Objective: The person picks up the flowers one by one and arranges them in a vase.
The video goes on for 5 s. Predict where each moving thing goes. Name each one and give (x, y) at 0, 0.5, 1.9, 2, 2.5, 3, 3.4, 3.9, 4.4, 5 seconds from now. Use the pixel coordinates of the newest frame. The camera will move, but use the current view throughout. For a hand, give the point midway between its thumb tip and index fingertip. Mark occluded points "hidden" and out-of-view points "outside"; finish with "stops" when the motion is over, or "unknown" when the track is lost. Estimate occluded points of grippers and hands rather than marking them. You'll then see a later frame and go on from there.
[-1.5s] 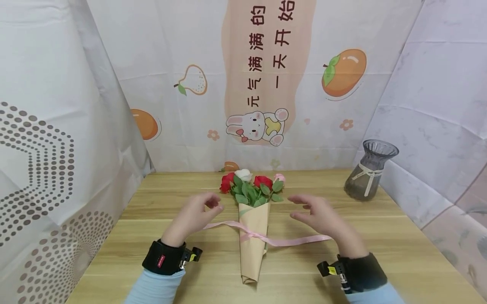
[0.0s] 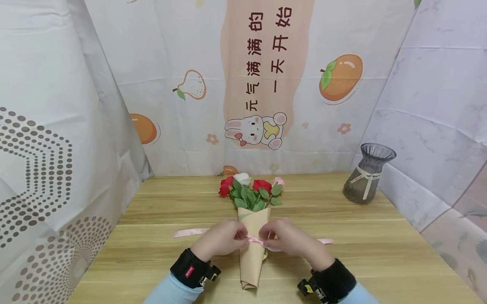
left hand: (252, 242) (255, 246) (247, 242) (245, 242) (253, 242) (251, 244) (248, 242) (242, 236) (241, 235) (229, 232)
right hand: (267, 245) (268, 248) (274, 243) (275, 243) (269, 242) (272, 244) (277, 238) (278, 237) (279, 230) (284, 219)

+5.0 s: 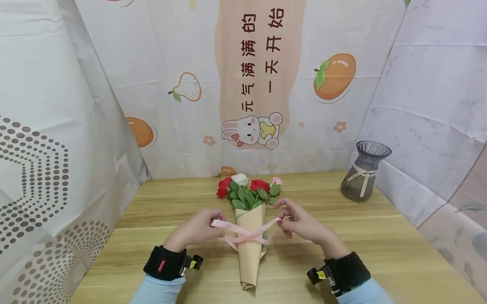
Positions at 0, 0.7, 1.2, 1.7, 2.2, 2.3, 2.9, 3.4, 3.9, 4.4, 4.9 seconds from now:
pink satin ribbon: (250, 236) (255, 232) (273, 245) (273, 247) stops
left hand: (227, 232) (206, 215) (188, 210) (174, 211) (165, 219) (164, 219) (162, 214) (167, 206) (182, 202) (197, 205) (214, 211)
right hand: (282, 218) (295, 209) (308, 203) (324, 203) (335, 214) (339, 216) (353, 213) (346, 198) (334, 186) (311, 191) (288, 202)

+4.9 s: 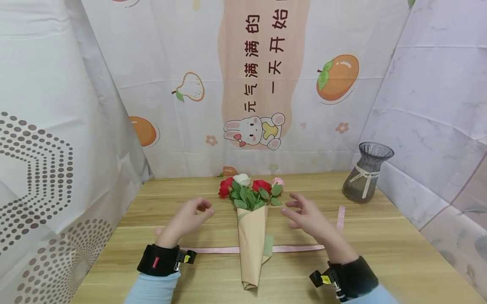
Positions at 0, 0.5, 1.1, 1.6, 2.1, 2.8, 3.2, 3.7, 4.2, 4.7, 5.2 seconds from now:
left hand: (216, 210) (228, 219) (240, 227) (244, 230) (244, 229) (245, 228) (245, 224) (245, 222) (240, 228) (236, 232) (236, 226)
right hand: (290, 202) (278, 214) (272, 222) (269, 227) (266, 230) stops

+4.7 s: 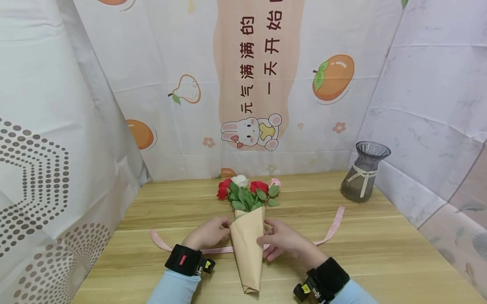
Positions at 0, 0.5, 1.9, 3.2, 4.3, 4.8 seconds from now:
tan and green wrapping paper: (248, 247) (249, 247) (239, 248) (246, 250) (256, 253) (257, 251)
left hand: (235, 233) (235, 227) (222, 228) (232, 225) (252, 232) (246, 222)
right hand: (265, 232) (265, 231) (266, 230) (274, 213) (264, 227) (281, 220)

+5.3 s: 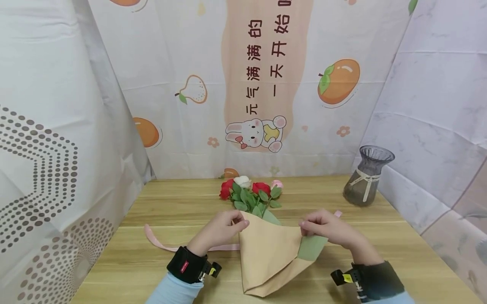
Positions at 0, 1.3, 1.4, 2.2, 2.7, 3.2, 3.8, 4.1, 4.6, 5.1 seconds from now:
tan and green wrapping paper: (270, 253) (278, 260) stops
left hand: (251, 227) (249, 228) (248, 226) (258, 215) (269, 222) (273, 224) (274, 225) (274, 226) (275, 223) (273, 222)
right hand: (308, 232) (321, 254) (324, 249) (317, 206) (303, 208) (297, 214) stops

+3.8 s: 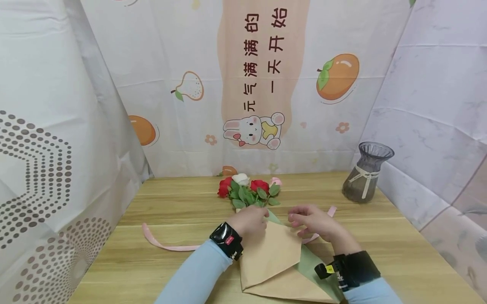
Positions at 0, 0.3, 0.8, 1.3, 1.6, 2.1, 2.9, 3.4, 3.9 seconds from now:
tan and green wrapping paper: (275, 258) (274, 258) (274, 258) (274, 256) (274, 256) (271, 256) (266, 259) (258, 258) (251, 257)
left hand: (272, 222) (273, 224) (274, 221) (272, 220) (269, 217) (258, 212) (230, 205) (206, 205) (189, 226)
right hand: (294, 216) (293, 217) (294, 217) (296, 215) (297, 217) (297, 219) (285, 222) (277, 229) (272, 234)

